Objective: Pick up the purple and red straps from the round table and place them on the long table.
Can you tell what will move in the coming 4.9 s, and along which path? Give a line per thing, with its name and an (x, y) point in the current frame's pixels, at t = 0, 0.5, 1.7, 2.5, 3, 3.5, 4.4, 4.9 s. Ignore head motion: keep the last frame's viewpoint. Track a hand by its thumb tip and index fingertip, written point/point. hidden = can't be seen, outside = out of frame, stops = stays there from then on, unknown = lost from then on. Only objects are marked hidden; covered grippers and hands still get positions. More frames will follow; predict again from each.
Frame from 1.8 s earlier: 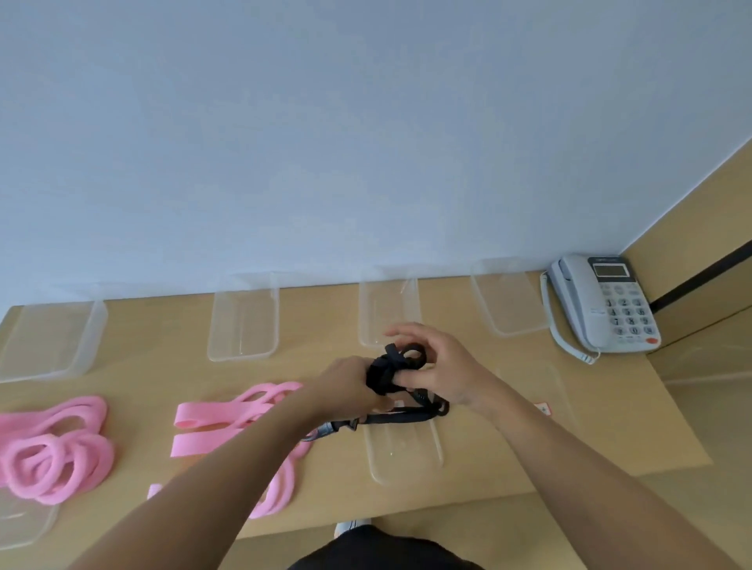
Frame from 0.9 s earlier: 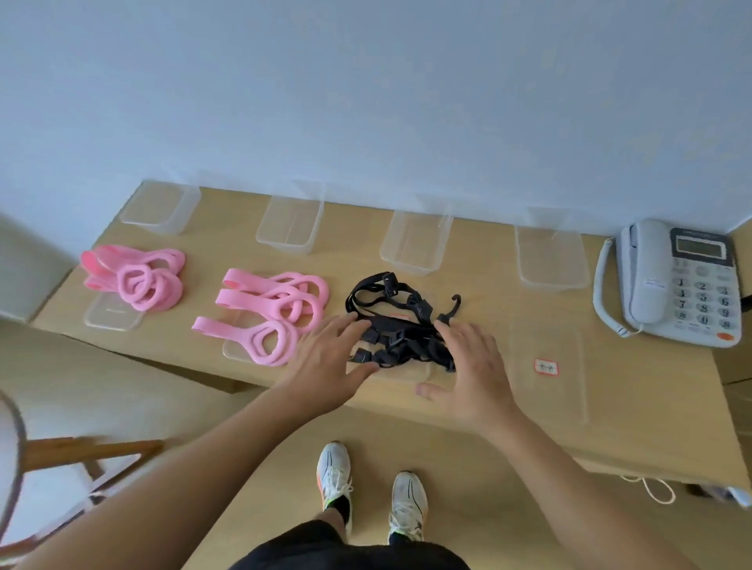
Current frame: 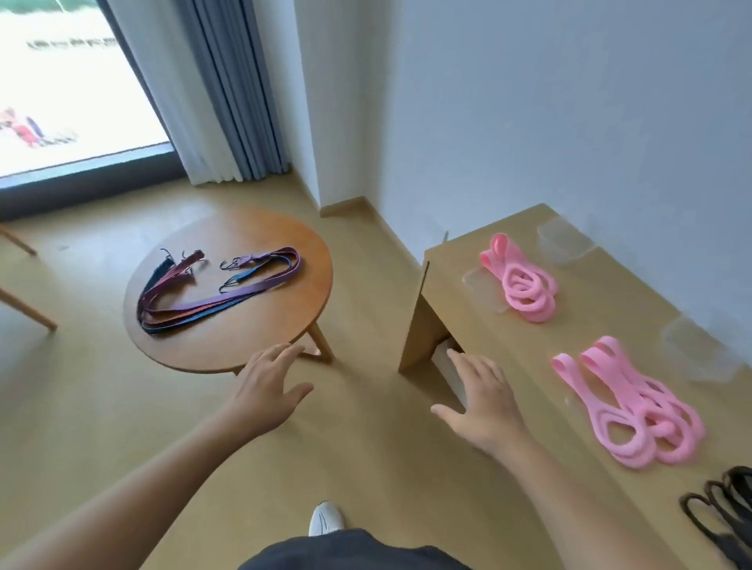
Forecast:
purple strap with hooks: (229, 296) (229, 296) (223, 292) (156, 133) (198, 146) (161, 165) (168, 275) (131, 298)
red striped strap with hooks: (194, 313) (194, 313) (194, 313) (194, 313) (194, 313) (194, 313) (194, 313) (224, 308)
left hand: (311, 385)/(301, 348) (172, 369)/(153, 347) (158, 298)/(148, 295) (171, 156)/(169, 137) (181, 197)/(183, 197) (154, 151)/(156, 122) (183, 255)/(176, 259) (147, 278)/(145, 283)
right hand: (431, 403)/(452, 348) (283, 349)/(289, 305) (235, 287)/(232, 285) (131, 99)/(124, 84) (226, 83)/(219, 74) (208, 234)/(216, 216) (175, 292)/(178, 291) (238, 291)/(238, 292)

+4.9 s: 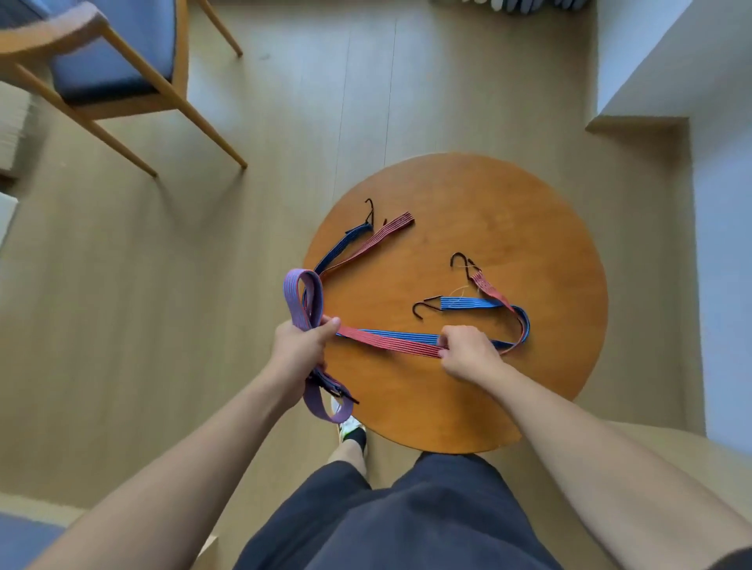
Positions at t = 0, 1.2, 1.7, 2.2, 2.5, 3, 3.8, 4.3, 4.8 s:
purple strap with hooks: (310, 341) (317, 65) (290, 194) (294, 133) (253, 112) (335, 307) (351, 254) (377, 290) (388, 317)
red striped strap with hooks: (411, 347) (468, 178) (420, 195) (416, 238) (445, 249) (399, 310) (421, 251) (413, 288) (424, 318)
left hand: (337, 322)/(332, 329) (444, 18)/outside (369, 184)/(378, 163) (405, 36)/(409, 51) (292, 100)/(269, 118) (370, 363)/(414, 291) (391, 273)/(384, 264) (408, 264)/(421, 256) (405, 278)/(418, 295)
right hand: (440, 350)/(440, 347) (387, 288)/(405, 266) (361, 271)/(389, 297) (371, 299)/(391, 299) (381, 277)/(398, 299) (372, 363)/(355, 348) (447, 278)/(446, 270) (410, 250)/(396, 257) (398, 310)/(393, 313)

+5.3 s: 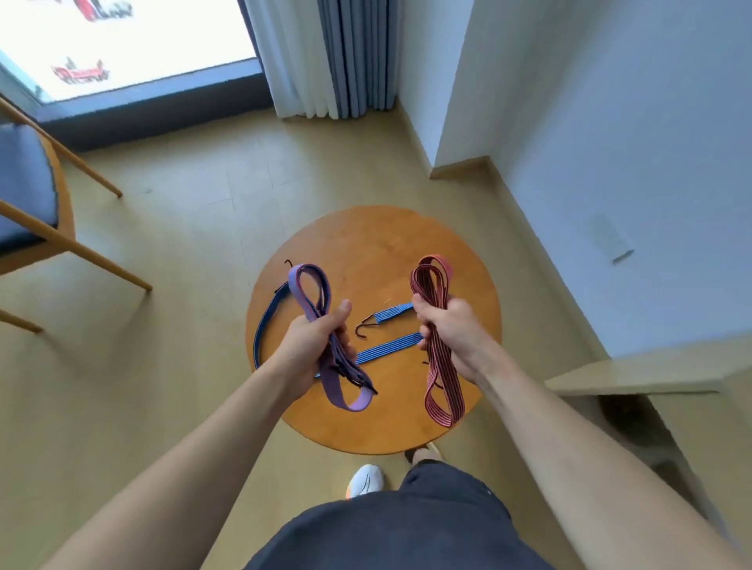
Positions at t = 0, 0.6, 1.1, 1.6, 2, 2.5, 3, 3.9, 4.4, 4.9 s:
purple strap with hooks: (327, 338) (561, 415) outside outside outside outside outside outside outside hidden
red striped strap with hooks: (437, 338) outside hidden hidden hidden outside hidden hidden hidden hidden
left hand: (353, 302)/(345, 329) (699, 497)/(647, 489) outside unknown
right hand: (411, 297)/(414, 308) outside unknown

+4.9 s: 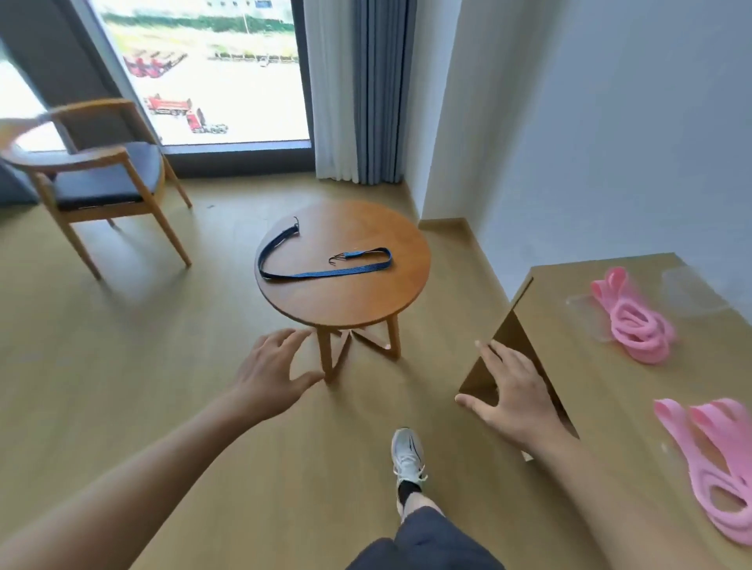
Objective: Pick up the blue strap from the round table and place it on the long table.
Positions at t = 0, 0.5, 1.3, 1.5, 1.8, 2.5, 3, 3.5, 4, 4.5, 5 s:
blue striped strap with hooks: (320, 274) (320, 274) (331, 280) (326, 252) (310, 167) (321, 98) (331, 132) (342, 145) (597, 247) outside outside
left hand: (324, 370)/(307, 327) (282, 314)/(263, 303) (302, 296)/(285, 290) (315, 281)/(297, 258) (326, 197)/(319, 192) (321, 51)/(332, 33) (346, 187)/(350, 194) (404, 184)/(382, 191) (610, 249)/(576, 245) outside outside
right hand: (455, 398)/(478, 342) (383, 299)/(390, 274) (356, 288)/(355, 286) (347, 262)/(343, 257) (318, 172)/(319, 163) (312, 157)/(317, 176) (347, 102)/(335, 129) (372, 213)/(401, 191) (570, 288)/(550, 317) outside outside

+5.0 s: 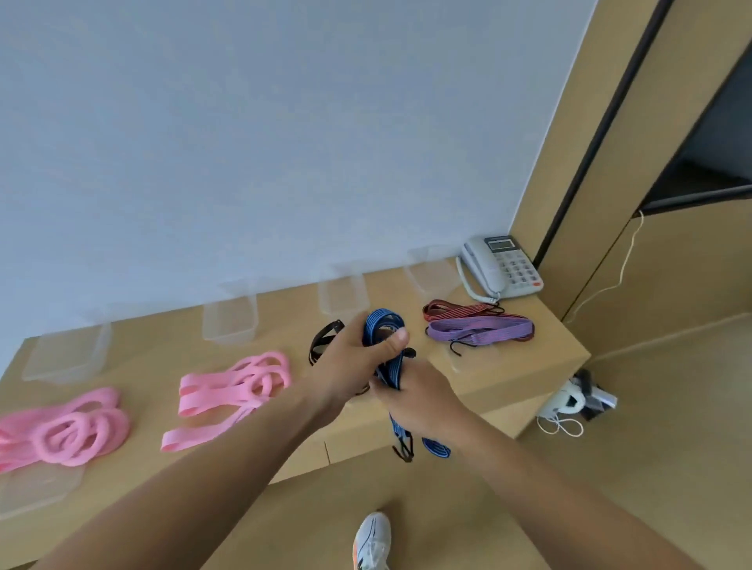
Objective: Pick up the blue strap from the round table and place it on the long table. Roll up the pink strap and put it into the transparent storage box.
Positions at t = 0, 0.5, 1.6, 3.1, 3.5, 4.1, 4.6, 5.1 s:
blue striped strap with hooks: (390, 364) (440, 345) (484, 326) (484, 326) (484, 326) (484, 326) hidden hidden
pink figure-eight resistance band: (59, 433) (59, 433) (59, 433) (29, 423) outside outside outside outside
left hand: (404, 330)/(399, 325) (419, 311)/(415, 309) (360, 345)/(348, 327) outside outside outside outside outside
right hand: (373, 375)/(385, 396) (450, 330)/(450, 322) (414, 323)/(408, 292) (53, 412)/(45, 411) outside outside outside outside

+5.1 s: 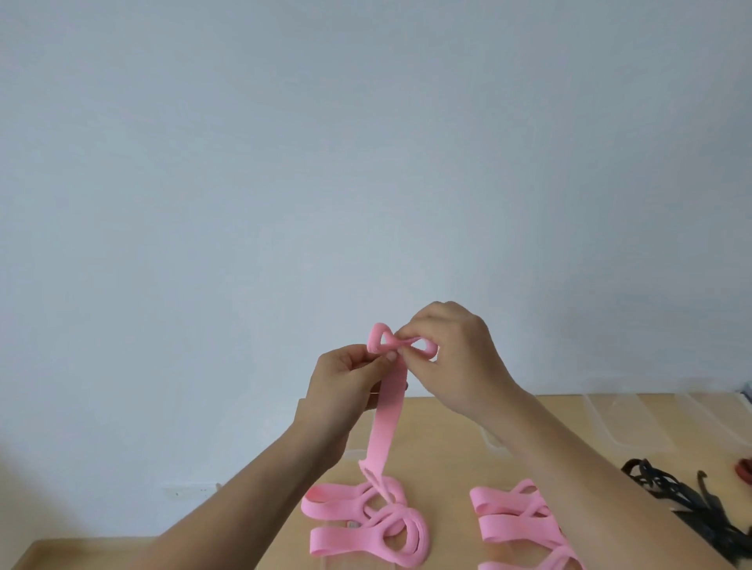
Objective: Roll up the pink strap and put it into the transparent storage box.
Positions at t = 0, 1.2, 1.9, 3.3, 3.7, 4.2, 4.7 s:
left hand: (394, 354)/(403, 358) (383, 359)/(389, 344) (382, 369)/(384, 347) (387, 351)/(408, 365) (391, 370)/(387, 345) (389, 369)/(370, 348) (395, 383)/(369, 340)
right hand: (402, 344)/(397, 344) (400, 344)/(396, 347) (393, 346)/(387, 347) (405, 364)/(396, 354) (399, 361)/(385, 356) (399, 366)/(398, 358) (400, 363)/(390, 344)

